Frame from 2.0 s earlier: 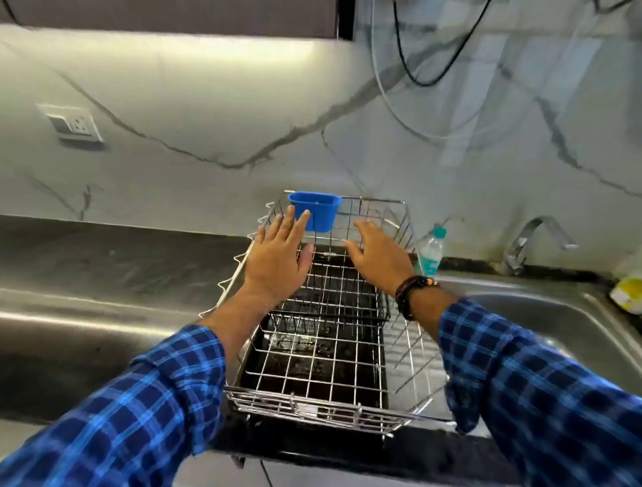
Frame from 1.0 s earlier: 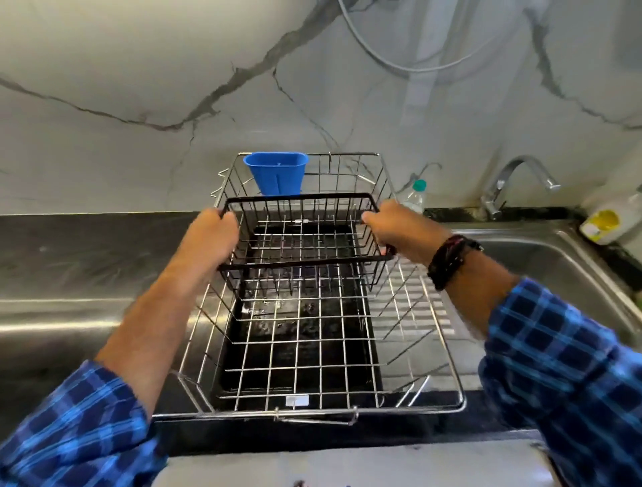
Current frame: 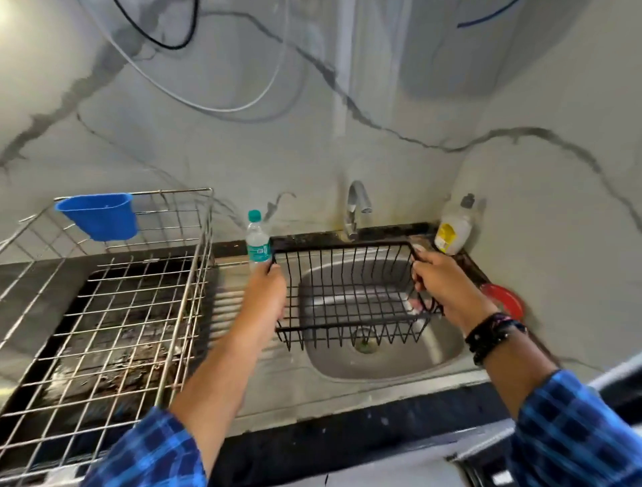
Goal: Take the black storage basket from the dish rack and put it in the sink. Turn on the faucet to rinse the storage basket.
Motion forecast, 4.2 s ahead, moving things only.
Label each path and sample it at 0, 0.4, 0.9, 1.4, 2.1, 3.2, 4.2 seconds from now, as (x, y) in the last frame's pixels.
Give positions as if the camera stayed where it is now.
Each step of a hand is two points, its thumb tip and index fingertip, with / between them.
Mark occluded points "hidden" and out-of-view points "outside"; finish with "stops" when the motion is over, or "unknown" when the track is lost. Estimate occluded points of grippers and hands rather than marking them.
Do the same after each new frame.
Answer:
black wire storage basket: (351, 294) (373, 300) (374, 310) (368, 313) (368, 313) (372, 303) (371, 309)
left hand: (274, 267)/(286, 268) (305, 281)/(318, 289) (312, 294)/(321, 295) (326, 316)/(324, 300) (325, 311)/(317, 296) (345, 232)/(343, 228) (334, 328)/(323, 311)
right hand: (418, 266)/(407, 271) (417, 280)/(415, 287) (415, 292)/(409, 292) (410, 307)/(406, 308) (400, 299)/(406, 296) (410, 328)/(406, 323) (394, 324)/(388, 323)

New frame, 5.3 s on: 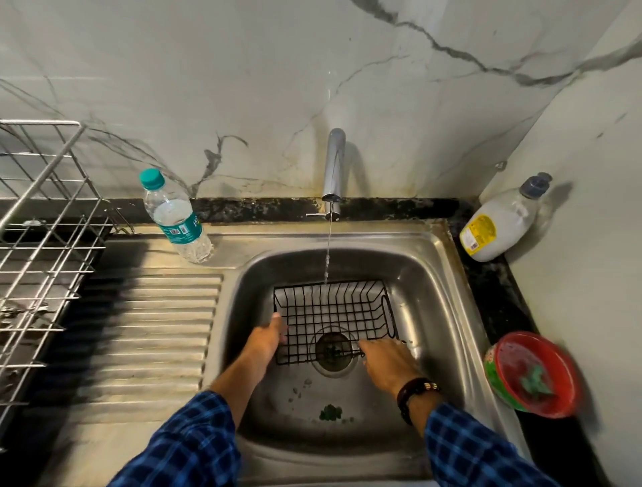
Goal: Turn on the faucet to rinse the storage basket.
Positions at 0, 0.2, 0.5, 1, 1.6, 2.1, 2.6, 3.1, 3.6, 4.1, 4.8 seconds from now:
black wire storage basket: (334, 321) (330, 310) (342, 295) (384, 282) (364, 261) (328, 259) (328, 270) (324, 276) (325, 257) (332, 276) (324, 273)
left hand: (277, 315)/(289, 330) (269, 298)/(283, 314) (283, 275)/(295, 297) (304, 268)/(325, 295) (289, 252)/(312, 267) (259, 253)/(270, 281) (257, 255)/(262, 288) (252, 266)/(259, 296) (253, 249)/(264, 278) (250, 257)/(267, 296) (274, 237)/(281, 268)
right hand: (366, 355)/(360, 343) (358, 340)/(354, 336) (355, 323)/(357, 311) (331, 274)/(354, 248) (309, 242)/(300, 250) (343, 253)/(356, 249) (367, 247)/(363, 257) (349, 253)/(347, 253) (320, 272)/(331, 254) (414, 216)/(426, 222) (388, 295)/(380, 273)

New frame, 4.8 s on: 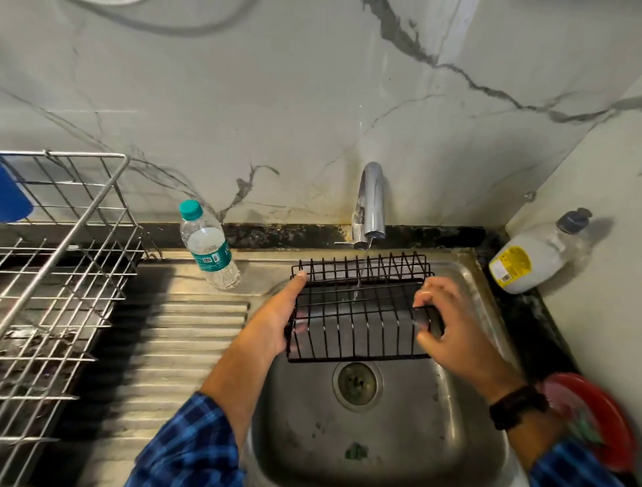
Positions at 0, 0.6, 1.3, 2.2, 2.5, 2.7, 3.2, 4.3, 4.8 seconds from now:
black wire storage basket: (361, 307) (379, 295) (373, 297) (395, 284) (377, 288) (376, 303) (349, 310) (358, 305) (340, 315)
left hand: (308, 268)/(311, 299) (301, 274)/(325, 283) (309, 263)/(328, 289) (341, 251)/(358, 277) (320, 262)/(338, 277) (311, 278)/(336, 290) (270, 302)/(306, 313) (267, 302)/(295, 294) (276, 320)/(301, 316)
right hand: (425, 332)/(417, 309) (329, 290)/(330, 252) (380, 258)/(385, 236) (353, 246)/(348, 229) (349, 340)/(347, 285) (383, 266)/(397, 228) (394, 269)/(400, 274) (292, 302)/(309, 275) (385, 261)/(400, 251)

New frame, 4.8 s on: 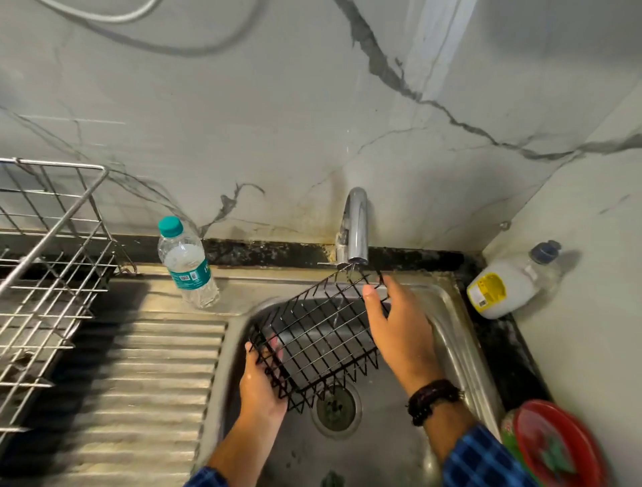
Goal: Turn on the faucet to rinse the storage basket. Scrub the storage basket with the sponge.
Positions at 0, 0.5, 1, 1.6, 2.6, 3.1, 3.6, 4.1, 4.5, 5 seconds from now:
black wire storage basket: (321, 338) (325, 315) (338, 310) (312, 311) (343, 378) (355, 349) (353, 321) (336, 346) (355, 384) (387, 395)
green scrub sponge: (557, 455) (557, 455) (557, 455) (557, 455) (557, 455) (557, 455) (557, 455) (501, 433) (450, 414) (378, 386)
left hand: (254, 342)/(281, 337) (270, 314)/(268, 310) (306, 268)/(313, 292) (288, 329)/(293, 333) (295, 391)/(299, 359) (309, 380)/(297, 365) (278, 323)/(284, 296) (262, 389)/(266, 344) (268, 398)/(274, 361) (302, 412)/(302, 382)
right hand: (367, 285)/(382, 274) (320, 302)/(342, 287) (312, 314)/(332, 275) (379, 301)/(367, 291) (387, 353)/(389, 343) (392, 370)/(406, 367) (397, 361)/(399, 353) (540, 433)/(539, 439) (509, 430)/(522, 427) (382, 362)/(374, 362)

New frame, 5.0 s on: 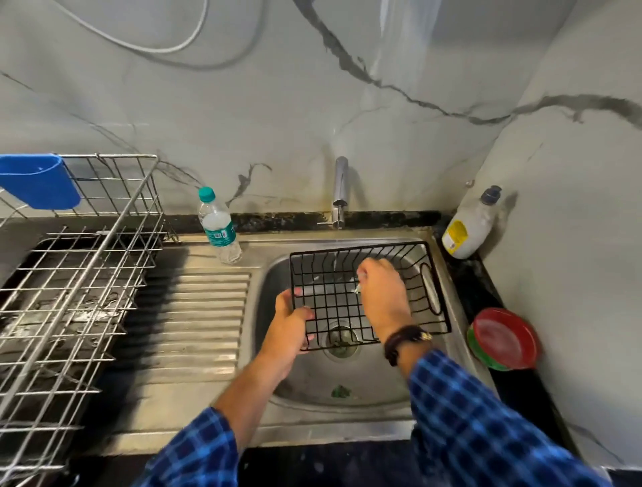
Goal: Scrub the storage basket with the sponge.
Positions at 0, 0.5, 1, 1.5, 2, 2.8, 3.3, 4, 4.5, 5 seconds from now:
black wire storage basket: (367, 296) (360, 290) (352, 284) (356, 278) (354, 282) (351, 284) (346, 273) (342, 264) (358, 274) (352, 268)
green scrub sponge: (359, 287) (328, 294) (333, 325) hidden hidden (352, 257) (342, 245) (328, 228) (297, 258) (301, 321)
left hand: (308, 310)/(307, 292) (299, 310)/(299, 290) (295, 303)/(292, 282) (294, 298)/(292, 276) (295, 298)/(293, 278) (300, 309)/(294, 288) (297, 302)/(291, 281) (292, 304)/(293, 288) (302, 293)/(298, 270) (289, 297)/(278, 284)
right hand: (363, 276)/(358, 277) (332, 286)/(327, 290) (328, 310)/(332, 304) (313, 304)/(312, 298) (322, 307)/(318, 307) (355, 254)/(354, 257) (355, 250)/(355, 250) (323, 231)/(326, 226) (294, 262)/(290, 256) (302, 309)/(300, 310)

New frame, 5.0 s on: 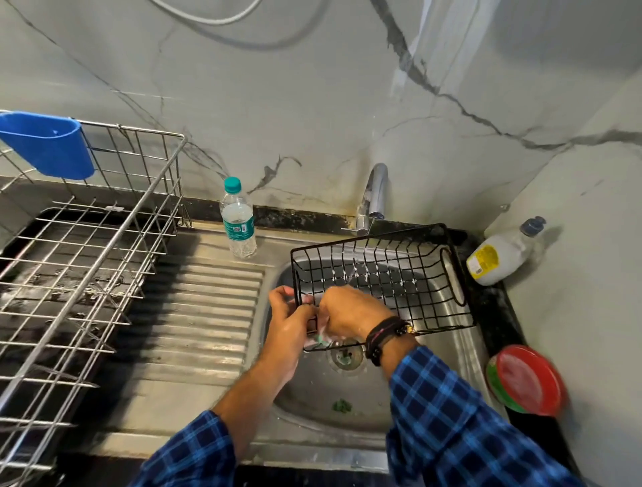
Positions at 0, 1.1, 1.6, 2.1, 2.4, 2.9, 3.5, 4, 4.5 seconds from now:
black wire storage basket: (381, 287) (375, 297) (375, 296) (370, 293) (359, 294) (356, 268) (342, 286) (351, 295) (357, 304)
green scrub sponge: (321, 336) (373, 326) (334, 315) hidden hidden hidden hidden hidden (371, 279)
left hand: (310, 309)/(300, 293) (307, 304)/(302, 272) (305, 292)/(300, 262) (300, 288)/(306, 264) (300, 289)/(308, 263) (295, 274)/(300, 252) (291, 290)/(292, 264) (299, 305)/(300, 282) (297, 319)/(297, 297)
right hand: (322, 324)/(320, 324) (384, 322)/(380, 314) (334, 316)/(337, 328) (404, 300)/(395, 288) (402, 309)/(390, 296) (399, 295)/(392, 291) (389, 309)/(383, 308) (368, 300)/(362, 302) (368, 283)/(371, 277)

